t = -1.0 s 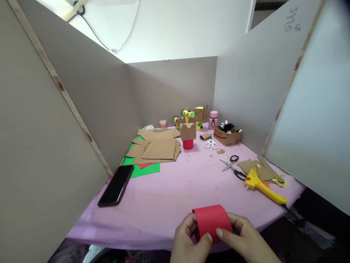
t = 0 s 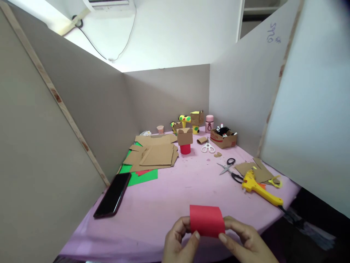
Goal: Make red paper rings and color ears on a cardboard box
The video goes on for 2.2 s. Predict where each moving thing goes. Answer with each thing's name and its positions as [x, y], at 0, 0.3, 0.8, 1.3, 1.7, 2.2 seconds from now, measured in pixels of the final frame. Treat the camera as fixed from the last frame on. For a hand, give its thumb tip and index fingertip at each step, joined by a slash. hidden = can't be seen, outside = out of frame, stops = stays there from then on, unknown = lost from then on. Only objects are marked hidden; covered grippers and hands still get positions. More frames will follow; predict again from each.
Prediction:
red paper ring: [207, 221] [209, 204] [210, 209] [204, 203] [210, 218] [217, 217]
left hand: [200, 231]/[201, 225] [196, 223]/[190, 203] [204, 203]/[193, 185] [193, 190]/[200, 185] [198, 199]/[198, 195] [192, 206]/[196, 203]
right hand: [218, 233]/[210, 231] [224, 222]/[209, 220] [222, 198]/[215, 194] [222, 186]/[216, 186] [229, 227]/[220, 216] [229, 222]/[223, 224]

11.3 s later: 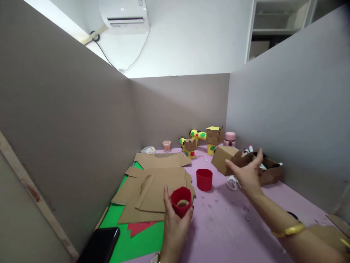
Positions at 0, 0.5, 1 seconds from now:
red paper ring: [195, 227] [187, 212] [197, 218]
small cardboard box with ears: [226, 160] [238, 211] [238, 211]
right hand: [226, 161]/[260, 150] [255, 211]/[260, 175] [192, 173]/[191, 170]

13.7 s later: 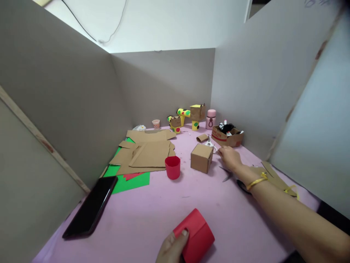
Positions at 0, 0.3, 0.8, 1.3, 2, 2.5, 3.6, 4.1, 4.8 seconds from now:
red paper ring: [195, 235] [195, 238] [198, 250] [200, 248] [202, 244] [201, 244] hidden [199, 227] [186, 217]
small oval cardboard cutout: hidden [215, 203] [210, 240] [202, 258] outside outside hidden [236, 151] [236, 151]
left hand: [190, 227]/[197, 221] [194, 228]/[198, 222] [193, 238]/[200, 231] [192, 235]/[200, 238] [191, 238]/[193, 239] [190, 236]/[191, 237] unknown
right hand: [216, 154]/[217, 150] [213, 191]/[211, 197] [216, 231]/[205, 233] [210, 246]/[199, 247] [211, 258]/[196, 251] [212, 261]/[199, 251] [229, 147]/[229, 143] [206, 219]/[210, 228] [204, 232]/[194, 198]

